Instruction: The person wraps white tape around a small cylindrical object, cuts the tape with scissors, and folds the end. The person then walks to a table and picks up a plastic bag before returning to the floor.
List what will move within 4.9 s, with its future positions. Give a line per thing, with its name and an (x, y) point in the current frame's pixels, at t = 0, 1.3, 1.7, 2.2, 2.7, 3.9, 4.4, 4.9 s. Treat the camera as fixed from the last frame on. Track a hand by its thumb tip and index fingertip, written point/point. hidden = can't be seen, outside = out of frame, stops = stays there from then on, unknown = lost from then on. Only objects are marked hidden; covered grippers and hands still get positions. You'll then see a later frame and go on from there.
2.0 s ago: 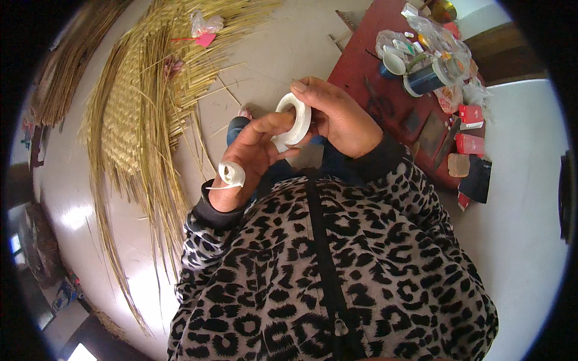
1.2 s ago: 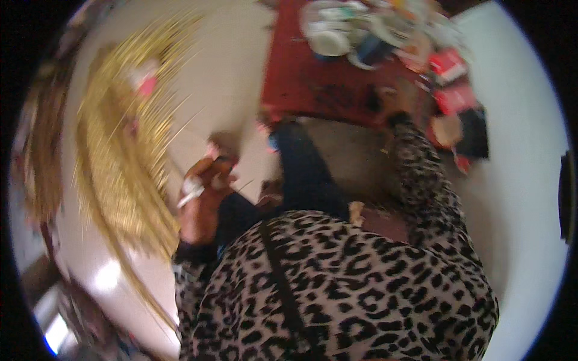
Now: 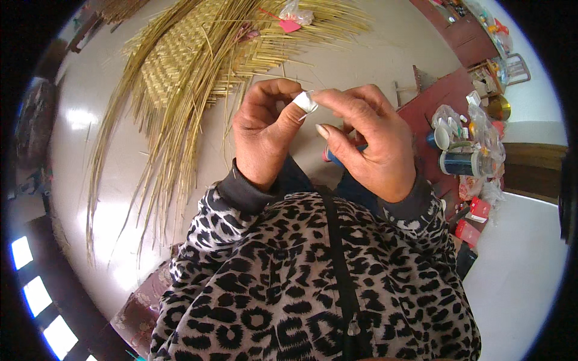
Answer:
strip of white tape: (305, 103) (280, 150) (294, 149) (304, 164) (316, 181) (302, 161) (281, 152) (290, 145)
left hand: (307, 104)/(297, 88) (259, 158)/(291, 125) (268, 152)/(301, 125) (287, 171)/(316, 135) (306, 191)/(322, 158) (287, 134)/(292, 127) (248, 120)/(270, 115) (247, 119)/(264, 113)
right hand: (328, 130)/(318, 97) (356, 142)/(348, 133) (338, 176)/(345, 140) (345, 162)/(342, 151) (345, 145)/(340, 137) (343, 201)/(336, 206) (338, 207)/(333, 212) (346, 198)/(341, 198)

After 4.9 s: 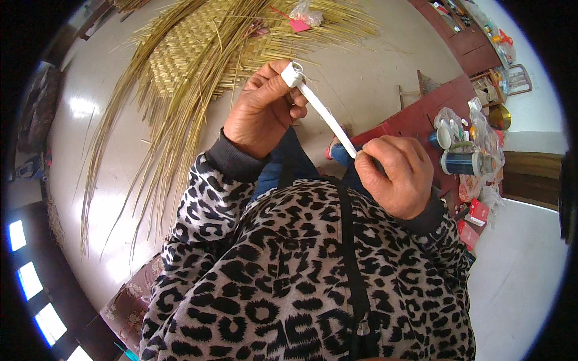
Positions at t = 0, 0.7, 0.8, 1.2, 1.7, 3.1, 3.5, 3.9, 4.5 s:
strip of white tape: (316, 103) (330, 109) (336, 111) (355, 120) (347, 136) (329, 92) (325, 96) stops
left hand: (279, 75)/(294, 74) (301, 82)/(304, 81) (311, 89)/(312, 88) (338, 127)/(337, 112) (345, 147)/(342, 85) (317, 83)/(335, 69) (313, 90)/(326, 78) (322, 93)/(320, 86) (325, 101)/(318, 97)
right hand: (365, 162)/(362, 158) (383, 161)/(380, 155) (387, 151)/(384, 146) (395, 103)/(390, 89) (357, 101)/(359, 96) (335, 124)/(343, 108) (339, 125)/(341, 118) (346, 120)/(340, 116) (369, 113)/(366, 83)

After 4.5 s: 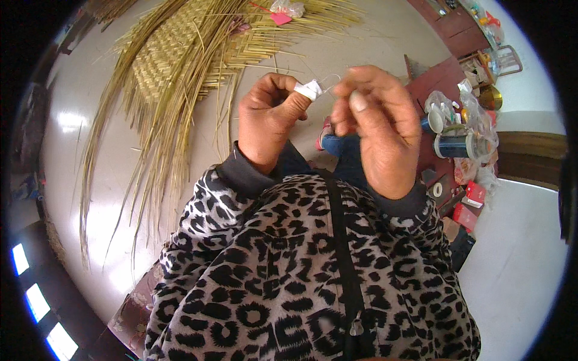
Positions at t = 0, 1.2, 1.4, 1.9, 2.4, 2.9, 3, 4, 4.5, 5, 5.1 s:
strip of white tape: (309, 89) (318, 108) (314, 109) (318, 119) (315, 107) (312, 96) (317, 101) (323, 117) (320, 105) (329, 107) (330, 107)
left hand: (308, 92)/(301, 89) (318, 114)/(303, 92) (316, 120)/(306, 91) (320, 124)/(288, 72) (342, 120)/(301, 65) (316, 90)/(319, 71) (320, 100)/(329, 77) (330, 109)/(346, 89) (323, 100)/(342, 82) (332, 103)/(337, 82) (333, 103)/(336, 82)
right hand: (354, 101)/(349, 70) (326, 116)/(332, 108) (322, 115)/(322, 101) (358, 85)/(336, 81) (364, 49)/(332, 90) (416, 61)/(317, 38) (337, 96)/(294, 70) (330, 103)/(299, 103) (385, 89)/(330, 72) (339, 95)/(338, 90) (339, 93)/(342, 90)

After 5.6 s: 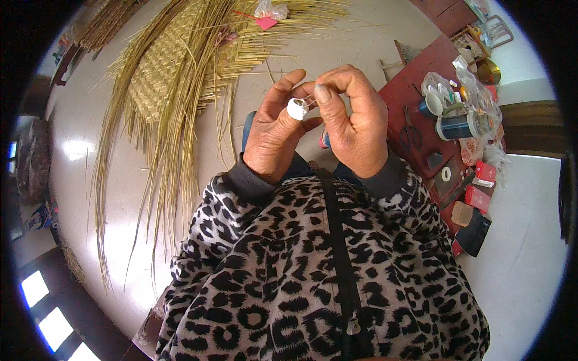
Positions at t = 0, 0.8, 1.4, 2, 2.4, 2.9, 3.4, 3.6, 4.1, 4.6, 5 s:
strip of white tape: (297, 108) (314, 88) (338, 59) (307, 50) (276, 57) (302, 75) (311, 87) (310, 90) (316, 92) stops
dark metal scissors: (409, 130) (407, 129) (407, 129) (383, 112) (339, 111) (335, 117) (338, 116) (338, 119) (341, 123) (344, 125) (346, 130)
left hand: (297, 105)/(303, 73) (311, 90)/(316, 87) (338, 58)/(340, 65) (305, 46)/(313, 57) (275, 52)/(284, 59) (303, 71)/(303, 69) (313, 84)/(314, 79) (312, 87)/(313, 82) (317, 90)/(318, 85) (319, 91)/(321, 89) (320, 95)/(323, 89)
right hand: (310, 89)/(319, 88) (401, 119)/(403, 121) (406, 135)/(413, 134) (380, 123)/(379, 118) (329, 141)/(338, 118) (323, 149)/(338, 121) (326, 152)/(341, 122) (326, 153)/(342, 127) (329, 151)/(341, 135) (335, 148)/(342, 135) (337, 157)/(335, 136)

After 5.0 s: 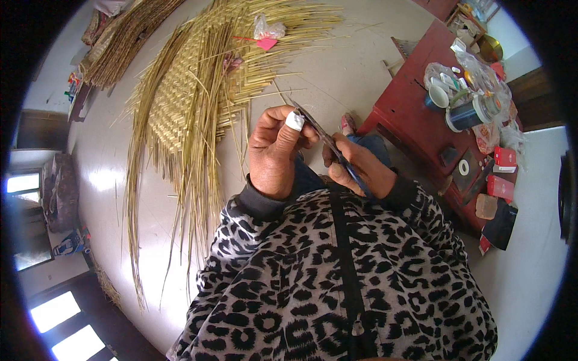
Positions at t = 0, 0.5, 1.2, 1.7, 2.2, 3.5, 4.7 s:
strip of white tape: (294, 120) (299, 132) (305, 138) (308, 148) (311, 148) (281, 129) (294, 168)
dark metal scissors: (331, 145) (337, 153) (337, 157) (339, 163) (340, 159) (347, 160) (386, 129)
left hand: (295, 120)/(298, 113) (300, 130)/(299, 126) (305, 136)/(304, 130) (308, 145)/(308, 138) (312, 146)/(312, 136) (279, 127)/(285, 127) (293, 168)/(289, 172)
right hand: (324, 172)/(325, 152) (328, 173)/(336, 158) (335, 179)/(335, 165) (340, 186)/(344, 178) (334, 183)/(346, 169) (346, 174)/(358, 167) (386, 130)/(396, 125)

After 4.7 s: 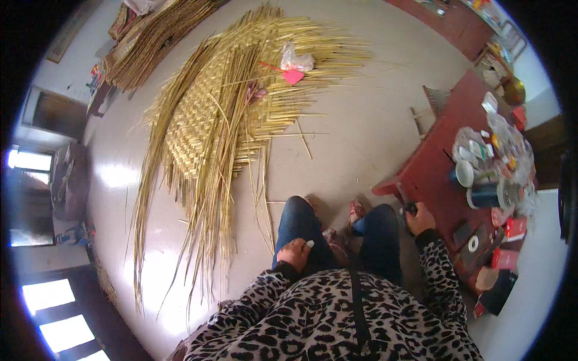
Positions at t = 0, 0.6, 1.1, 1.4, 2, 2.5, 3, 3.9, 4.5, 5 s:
strip of white tape: (310, 244) (311, 243) (230, 260) (225, 204) hidden hidden hidden hidden hidden hidden
dark metal scissors: (406, 208) (409, 209) (390, 179) (347, 135) (249, 79) (263, 78) (274, 77) (270, 80) (269, 71) hidden
clear plastic bag: (296, 60) (296, 60) (296, 60) (296, 60) (296, 60) (296, 60) (296, 60) (297, 59) (308, 35) (367, 6)
left hand: (309, 244)/(304, 246) (309, 243)/(304, 250) (229, 257)/(234, 259) (227, 206)/(235, 208) (245, 71)/(263, 76) (256, 75)/(254, 76) (275, 77)/(272, 77) (278, 78)/(276, 79) (277, 69)/(273, 72) (271, 44)/(266, 50)
right hand: (405, 210)/(416, 203) (407, 203)/(418, 198) (386, 181)/(400, 179) (340, 142)/(356, 148) (258, 83)/(264, 81) (295, 49)/(301, 50) (293, 59)/(299, 59) (288, 44)/(289, 48) (318, 13)/(317, 15) outside

